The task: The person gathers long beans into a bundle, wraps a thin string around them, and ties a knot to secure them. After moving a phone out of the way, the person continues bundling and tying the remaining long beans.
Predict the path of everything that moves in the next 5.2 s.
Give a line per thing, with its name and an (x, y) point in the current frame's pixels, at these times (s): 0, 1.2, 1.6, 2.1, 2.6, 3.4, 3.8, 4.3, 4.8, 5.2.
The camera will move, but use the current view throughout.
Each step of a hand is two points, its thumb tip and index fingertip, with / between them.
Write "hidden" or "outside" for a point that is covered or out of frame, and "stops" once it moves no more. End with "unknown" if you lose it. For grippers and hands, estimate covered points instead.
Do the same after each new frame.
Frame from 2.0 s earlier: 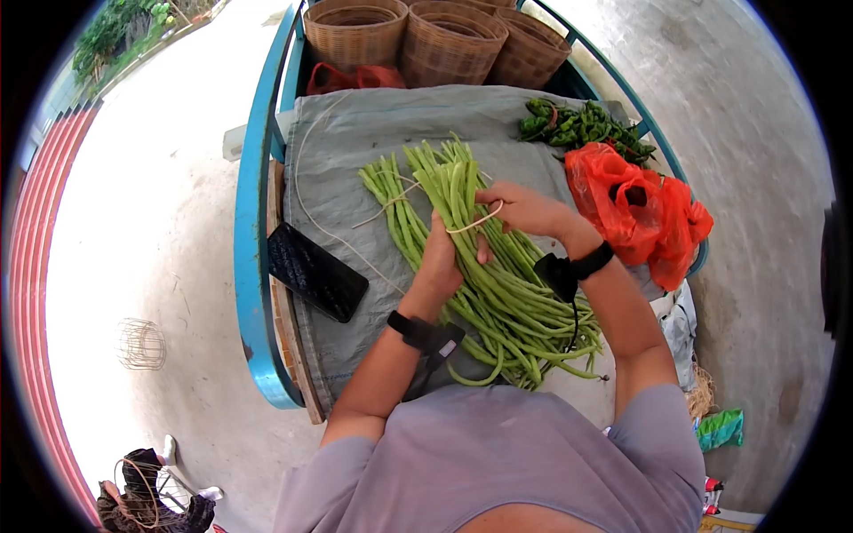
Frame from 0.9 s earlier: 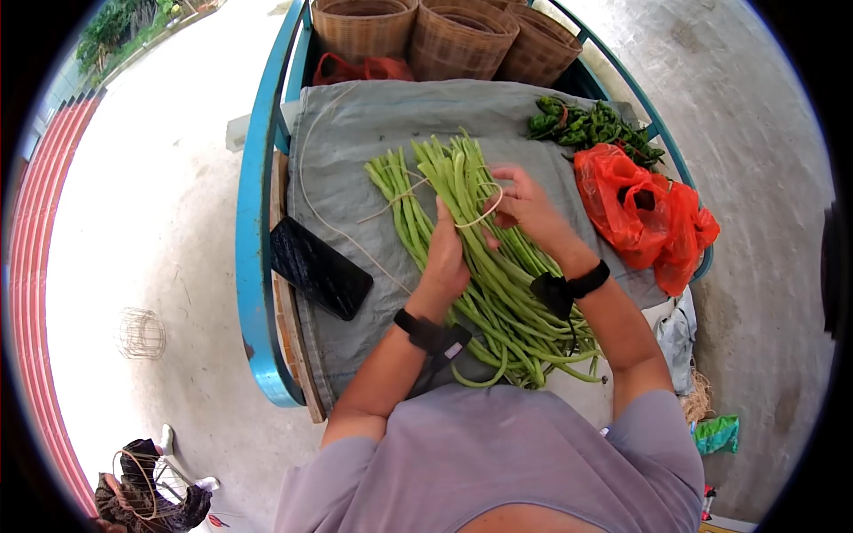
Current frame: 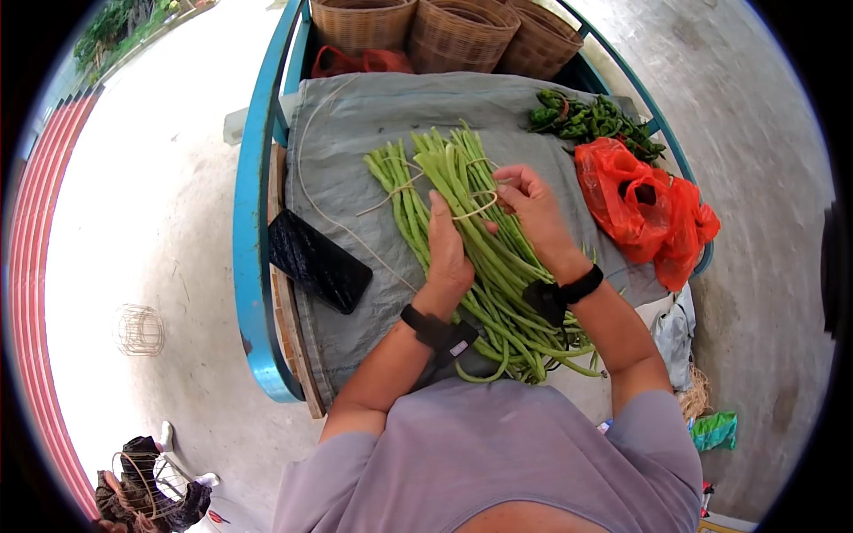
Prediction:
bundle of long beans: (489, 253) (489, 255) (489, 257) (491, 255) (497, 253) (506, 248) (499, 250) (494, 251) (486, 255) (537, 245)
thin string: (482, 208) (487, 227) (490, 228) (490, 216) (490, 187) (500, 183) (497, 194) (492, 200) (508, 165) (508, 165)
left hand: (432, 193)/(471, 193) (442, 191)/(475, 192) (446, 189)/(479, 189) (442, 189)/(478, 189) (445, 195)/(460, 186) (459, 186)/(482, 188) (459, 188)/(482, 190) (438, 186)/(450, 195) (429, 196)/(446, 196) (462, 187)/(476, 187)
right hand: (499, 188)/(497, 179) (498, 205)/(491, 207) (493, 205)/(494, 209) (492, 185)/(492, 192) (521, 176)/(516, 171) (531, 183)/(527, 177) (532, 192)/(527, 187) (529, 201)/(528, 195) (504, 253)/(494, 230) (547, 274)/(548, 223)

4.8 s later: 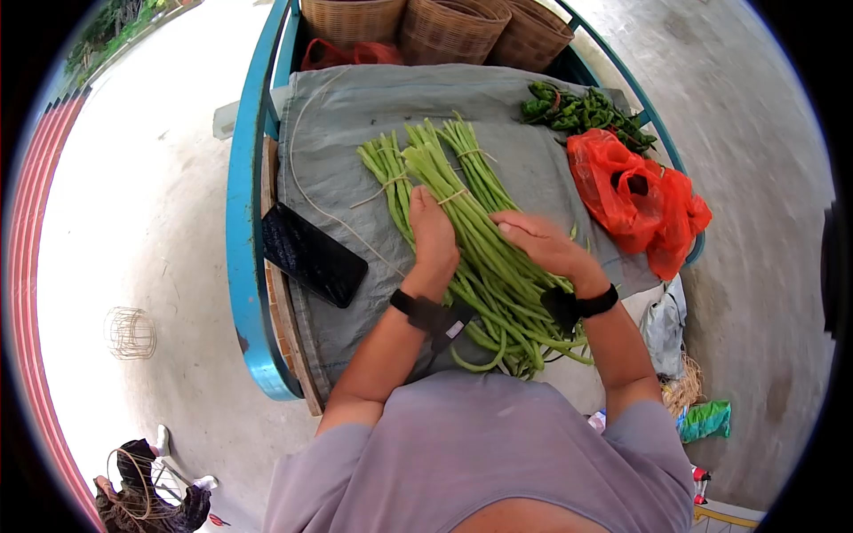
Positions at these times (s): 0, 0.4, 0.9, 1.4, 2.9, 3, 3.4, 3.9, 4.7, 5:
bundle of long beans: (482, 245) (536, 235) (634, 200) (534, 219) (535, 204) stops
bundle of long beans: (404, 217) (404, 217) (404, 217) (404, 217) (404, 217) (404, 217) (404, 217) (404, 217) (404, 217) (443, 257)
left hand: (424, 187)/(441, 187) (458, 177)/(472, 177) (466, 228)/(463, 221) (457, 268)/(460, 262) unknown
right hand: (502, 243)/(491, 220) (545, 263)/(545, 212) (623, 203)/(620, 178) (512, 197)/(525, 184) unknown

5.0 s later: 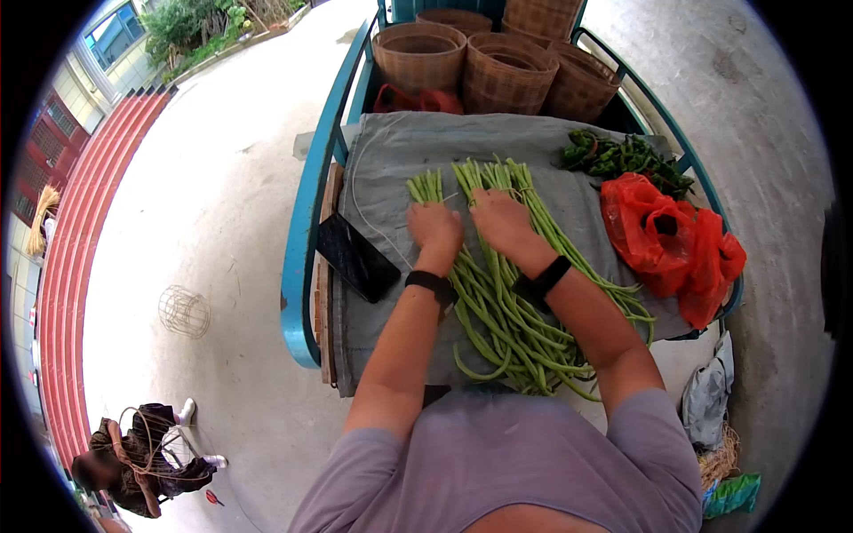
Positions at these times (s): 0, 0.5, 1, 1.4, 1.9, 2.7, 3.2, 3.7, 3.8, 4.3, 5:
bundle of long beans: (461, 273) (455, 256) (471, 276) (456, 279) (462, 268) (480, 270) (499, 270) (497, 271) (497, 271) hidden hidden
thin string: (440, 206) (440, 206) (440, 206) (432, 207) (471, 184) (540, 149) (610, 193) (592, 199) stops
thin string: (477, 199) (477, 199) (477, 199) (477, 199) (477, 199) (477, 199) (477, 199) (477, 199) (508, 187) hidden hidden
left hand: (455, 217)/(432, 208) (449, 208)/(443, 197) (448, 207)/(450, 207) (459, 224)/(451, 221) (466, 221)/(447, 211) (487, 220)/(470, 216) (501, 219)/(484, 212) (515, 219)/(461, 195) (513, 222)/(462, 197) (515, 232)/(463, 199) (517, 230)/(461, 198)
right hand: (472, 215)/(480, 206) (465, 229)/(474, 210) (456, 260)/(476, 223) (467, 221)/(467, 214) (452, 194)/(453, 191) (581, 157)/(579, 163) (617, 206)/(614, 204) (549, 196)/(548, 192) (523, 193)/(523, 191) (513, 191)/(509, 186) (495, 187)/(492, 184)

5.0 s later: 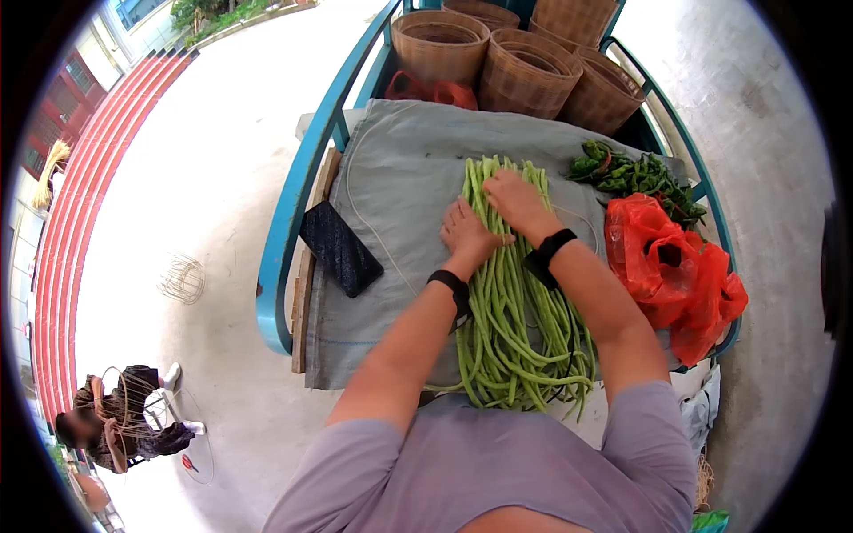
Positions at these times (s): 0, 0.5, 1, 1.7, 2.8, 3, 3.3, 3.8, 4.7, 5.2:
thin string: hidden hidden hidden (524, 193) (503, 183) (508, 182) (518, 180) (561, 127) (661, 192) (661, 192)
left hand: (511, 239)/(458, 198) (505, 228)/(459, 195) (502, 207)/(486, 174) (505, 194)/(507, 190) (490, 191)/(486, 179) (516, 205)/(490, 169) (514, 226)/(480, 173) (510, 229)/(481, 174) (525, 214)/(520, 182) (526, 219)/(520, 178)
right hand: (493, 192)/(491, 188) (500, 196)/(500, 196) (521, 197)/(526, 190) (531, 203)/(538, 202) (516, 176)/(520, 180) (515, 177)/(521, 183) (521, 182)/(520, 191) (564, 156)/(556, 152) (537, 198)/(537, 196) (543, 177)/(538, 184)

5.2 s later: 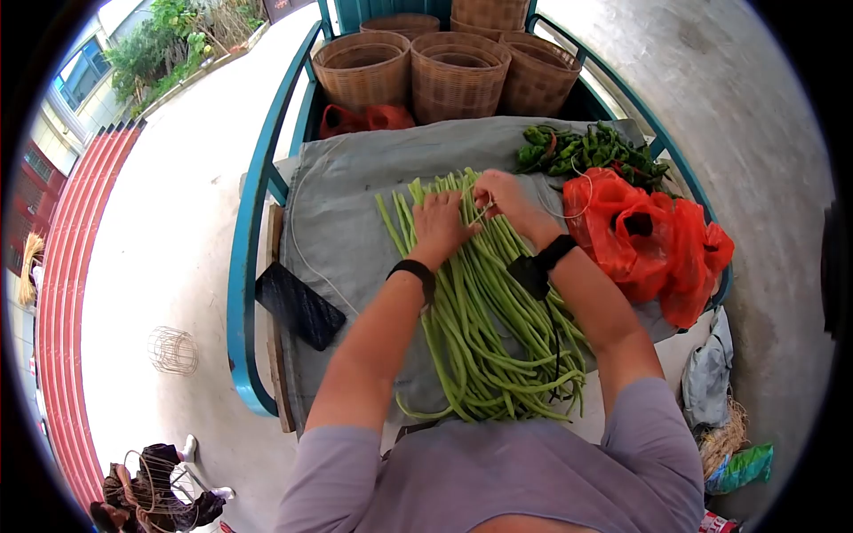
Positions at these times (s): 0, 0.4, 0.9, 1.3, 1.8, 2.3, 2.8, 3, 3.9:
thin string: (485, 211) (549, 211) hidden hidden hidden hidden hidden hidden hidden
black smartphone: (300, 305) (300, 305) (300, 305) (300, 305) (300, 305) (300, 305) (300, 307) (310, 310) (652, 262)
left hand: (476, 230)/(460, 189) (491, 252)/(479, 208) (507, 272)/(508, 231) (509, 272)/(510, 232) (483, 258)/(472, 225) (319, 344)/(291, 335) (317, 335)/(310, 324) (323, 337)/(317, 320) (638, 307)/(634, 285)
right hand: (481, 183)/(478, 192) (575, 183)/(582, 175) (499, 204)/(497, 204) (484, 185)/(486, 195) (567, 209)/(570, 205) (435, 389)/(424, 367) (444, 429)/(433, 409) (467, 424)/(455, 405) (679, 306)/(658, 287)

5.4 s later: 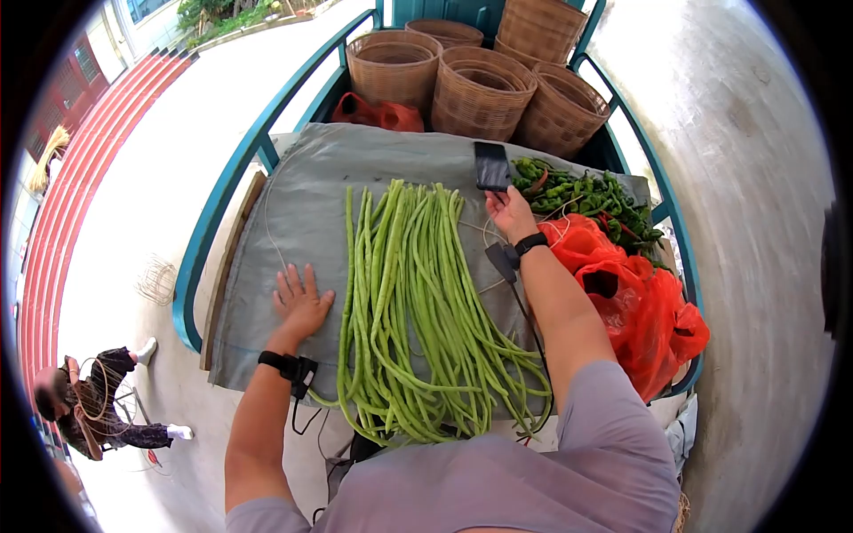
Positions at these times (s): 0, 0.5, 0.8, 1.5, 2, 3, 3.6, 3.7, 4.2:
right hand: (509, 185)/(499, 185) (507, 192)/(499, 193) (495, 187)/(489, 188) (515, 196)/(519, 190) (525, 182)/(524, 178) (596, 189)/(598, 180) (365, 378)/(380, 362) (345, 380)/(356, 361) (354, 394)/(351, 365)

